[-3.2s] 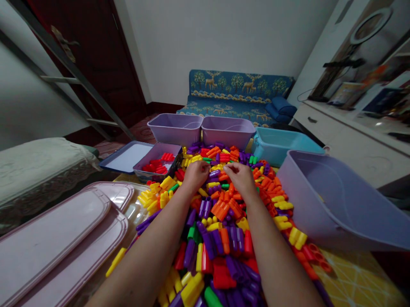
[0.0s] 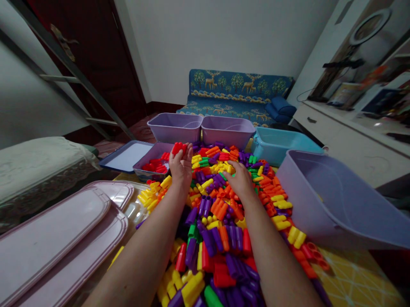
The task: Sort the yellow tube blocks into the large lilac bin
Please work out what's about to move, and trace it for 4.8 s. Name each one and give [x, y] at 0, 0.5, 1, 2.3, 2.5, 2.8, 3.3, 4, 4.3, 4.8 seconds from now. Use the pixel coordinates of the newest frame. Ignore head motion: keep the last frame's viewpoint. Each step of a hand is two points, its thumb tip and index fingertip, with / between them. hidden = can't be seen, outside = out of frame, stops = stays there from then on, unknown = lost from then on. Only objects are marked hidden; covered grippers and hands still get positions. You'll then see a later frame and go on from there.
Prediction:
yellow tube blocks: [227, 168] [226, 168] [224, 169] [320, 161] [317, 169] hidden hidden hidden hidden hidden
left hand: [183, 149]/[182, 145] [167, 149]/[178, 144] [213, 174]/[214, 166] [221, 171]/[223, 165] [220, 171]/[223, 165] [219, 171]/[221, 164] [218, 172]/[217, 162] [209, 163]/[208, 157] [209, 161]/[209, 159] [208, 162]/[204, 162]
right hand: [225, 172]/[227, 162] [224, 172]/[226, 164] [226, 175]/[228, 164] [313, 160]/[308, 153] [307, 160]/[299, 151] [253, 158]/[254, 157] [229, 175]/[231, 167] [213, 180]/[211, 173] [222, 177]/[219, 172] [232, 176]/[234, 175]

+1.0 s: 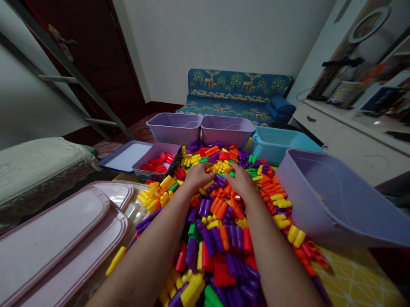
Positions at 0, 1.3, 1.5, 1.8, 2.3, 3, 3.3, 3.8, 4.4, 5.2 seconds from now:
yellow tube blocks: [224, 169] [320, 159] [316, 167] hidden hidden hidden hidden hidden hidden hidden
purple tube blocks: hidden hidden hidden hidden hidden hidden hidden hidden [219, 174] [225, 167]
left hand: [213, 174]/[214, 166] [220, 170]/[223, 164] [220, 170]/[222, 164] [219, 170]/[221, 164] [218, 172]/[216, 161] [209, 162]/[208, 157] [208, 161]/[209, 159] [207, 161]/[204, 162] [213, 177]/[219, 164] [220, 174]/[224, 158]
right hand: [226, 174]/[227, 164] [313, 159]/[308, 152] [307, 158]/[298, 150] [253, 157]/[254, 157] [229, 175]/[231, 166] [213, 180]/[211, 172] [221, 177]/[218, 171] [231, 176]/[234, 174] [222, 183]/[219, 166] [222, 170]/[222, 167]

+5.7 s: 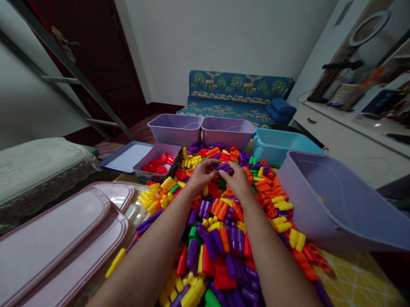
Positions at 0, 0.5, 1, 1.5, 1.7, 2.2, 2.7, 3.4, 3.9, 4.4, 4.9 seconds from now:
purple tube blocks: [224, 168] [223, 165] [222, 162] [219, 161] [215, 160] [220, 168] [221, 169] [216, 162] [215, 163] [213, 159] [201, 134]
left hand: [218, 172]/[222, 163] [220, 173]/[223, 161] [225, 173]/[223, 161] [225, 170]/[223, 165] [220, 167]/[221, 161] [219, 173]/[223, 168] [219, 172]/[225, 168] [220, 166]/[219, 169] [215, 167]/[216, 170] [213, 162]/[216, 163] [202, 137]/[205, 138]
right hand: [220, 170]/[221, 167] [218, 167]/[221, 167] [220, 165]/[226, 164] [222, 164]/[226, 163] [225, 163]/[226, 163] [225, 173]/[217, 161] [226, 173]/[219, 164] [221, 171]/[221, 158] [213, 178]/[217, 157] stops

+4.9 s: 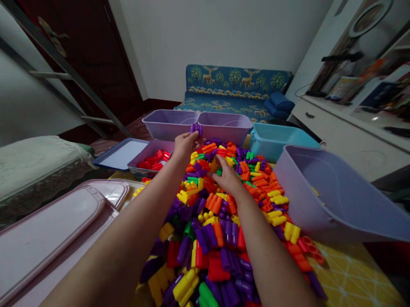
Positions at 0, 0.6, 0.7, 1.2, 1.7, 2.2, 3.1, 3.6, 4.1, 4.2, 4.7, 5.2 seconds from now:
purple tube blocks: [196, 130] [183, 123] [183, 123] [183, 122] hidden hidden hidden hidden hidden hidden hidden hidden
left hand: [197, 132]/[200, 133] [180, 120]/[184, 121] [179, 119]/[183, 120] [178, 114]/[183, 117] [205, 135]/[208, 135] [209, 172]/[205, 158] [212, 175]/[217, 157] [216, 165]/[213, 163] [216, 165]/[207, 164] [214, 165]/[207, 163] [212, 167]/[212, 161] [216, 166]/[215, 161]

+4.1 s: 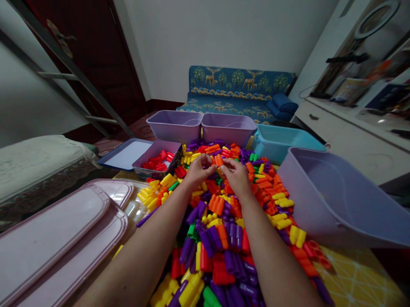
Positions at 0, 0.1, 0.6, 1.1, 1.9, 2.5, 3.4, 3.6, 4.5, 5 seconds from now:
orange tube block: [218, 160] [219, 159] [220, 163] [221, 164] hidden hidden hidden hidden [231, 125] [231, 126]
left hand: [220, 167]/[211, 165] [219, 166]/[211, 164] [216, 168]/[216, 162] [220, 167]/[219, 162] [227, 170]/[228, 161] [227, 169]/[227, 161] [221, 160]/[222, 157] [225, 168]/[226, 164] [224, 169]/[226, 166] [226, 169]/[220, 146]
right hand: [220, 165]/[218, 161] [219, 165]/[217, 162] [218, 168]/[224, 176] [222, 165]/[222, 164] [240, 157]/[245, 151] [233, 160]/[235, 158] [232, 162]/[236, 157] [232, 162]/[235, 158] [224, 131]/[229, 122] [225, 136]/[233, 121]

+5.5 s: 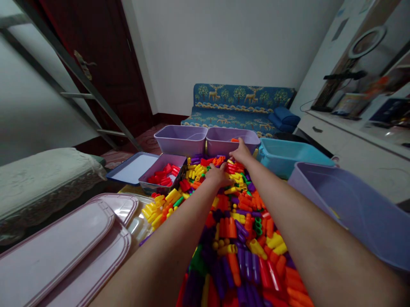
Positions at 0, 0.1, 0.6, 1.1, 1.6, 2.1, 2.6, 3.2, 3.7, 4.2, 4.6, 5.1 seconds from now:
left hand: [235, 182]/[225, 163] [236, 182]/[225, 163] [235, 181]/[226, 164] [234, 185]/[225, 169] [230, 187]/[229, 180] [229, 188]/[229, 180] [229, 189]/[228, 182] [227, 187]/[223, 183] [227, 187]/[222, 181] [226, 186]/[224, 180] [226, 185]/[226, 182] [223, 185]/[231, 175]
right hand: [230, 155]/[239, 138] [231, 154]/[243, 138] [232, 165]/[235, 161] [229, 173]/[231, 168] [236, 155]/[239, 154] [236, 149]/[234, 147] [240, 153]/[237, 151] [238, 154]/[234, 153] [239, 141]/[237, 140] [232, 186]/[229, 179] [240, 185]/[235, 175] [237, 185]/[234, 171]

